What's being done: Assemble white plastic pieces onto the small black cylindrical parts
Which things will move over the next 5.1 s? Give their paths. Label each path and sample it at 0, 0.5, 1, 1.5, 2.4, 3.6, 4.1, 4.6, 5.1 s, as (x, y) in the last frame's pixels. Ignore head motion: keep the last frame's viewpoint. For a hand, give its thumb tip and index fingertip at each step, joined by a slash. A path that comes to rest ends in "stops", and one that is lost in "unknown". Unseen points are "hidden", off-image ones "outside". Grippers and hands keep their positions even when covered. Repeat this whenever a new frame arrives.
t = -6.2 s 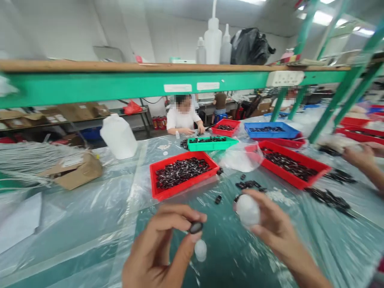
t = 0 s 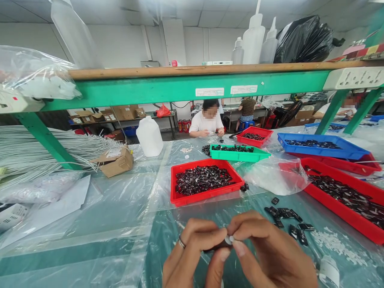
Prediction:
small black cylindrical part: hidden hidden (212, 246) (201, 217) (222, 214) (228, 228) (235, 221) hidden hidden
translucent squeeze bottle: hidden hidden (218, 282) (218, 282) (218, 282) (218, 282) (218, 282) (218, 282) (234, 258)
bunch of small black parts: (288, 219) (288, 219) (288, 219) (288, 219) (288, 219) (288, 219) (288, 219) (301, 217) (288, 219)

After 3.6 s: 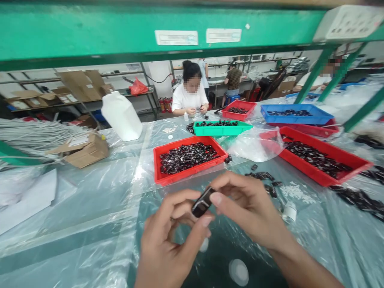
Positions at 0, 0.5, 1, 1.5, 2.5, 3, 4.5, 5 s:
small black cylindrical part: (203, 202) (217, 191) hidden hidden hidden hidden hidden hidden
translucent squeeze bottle: (204, 244) (204, 244) (204, 244) (217, 220) (157, 239) (157, 239) hidden hidden
bunch of small black parts: (265, 180) (265, 180) (255, 181) (254, 182) (246, 185) (249, 177) (250, 171) (253, 169)
left hand: (206, 212)/(200, 198) (223, 193)/(220, 192) (244, 188)/(243, 180) (218, 228)/(216, 217) unknown
right hand: (204, 195)/(206, 205) (265, 175)/(267, 172) (256, 180)/(253, 173) (262, 186)/(254, 174) (222, 165)/(220, 159) (249, 171)/(246, 164) (251, 173)/(252, 168) (253, 167)/(253, 162)

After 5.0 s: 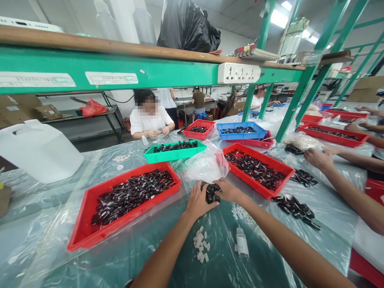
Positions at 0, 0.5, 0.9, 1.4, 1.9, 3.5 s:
bunch of small black parts: (212, 193) (206, 198) (205, 198) (193, 191) (194, 183) hidden
left hand: (211, 196)/(208, 186) (211, 197)/(209, 189) (209, 197)/(207, 191) (200, 188)/(197, 186) (196, 167)/(199, 171) (291, 161)/(286, 162)
right hand: (210, 191)/(211, 185) (202, 198)/(204, 194) (223, 184)/(223, 180) (226, 180)/(227, 180) (218, 186)/(219, 186) (240, 168)/(237, 169)

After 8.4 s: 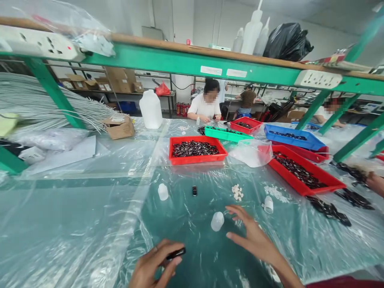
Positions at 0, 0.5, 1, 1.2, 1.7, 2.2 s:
translucent squeeze bottle: (217, 221) (221, 174) (224, 181) (224, 182) (225, 181) (226, 165)
small black cylindrical part: (176, 254) (196, 157) (197, 219) (195, 218) (195, 218) hidden
left hand: (178, 252)/(189, 239) (196, 157)/(198, 158) (202, 217)/(198, 217) (195, 194)/(192, 190) (201, 176)/(197, 172) (203, 183)/(199, 183)
right hand: (223, 230)/(222, 209) (216, 181)/(215, 172) (220, 184)/(219, 180) (220, 186)/(219, 181) (223, 184)/(221, 178) (225, 170)/(222, 158)

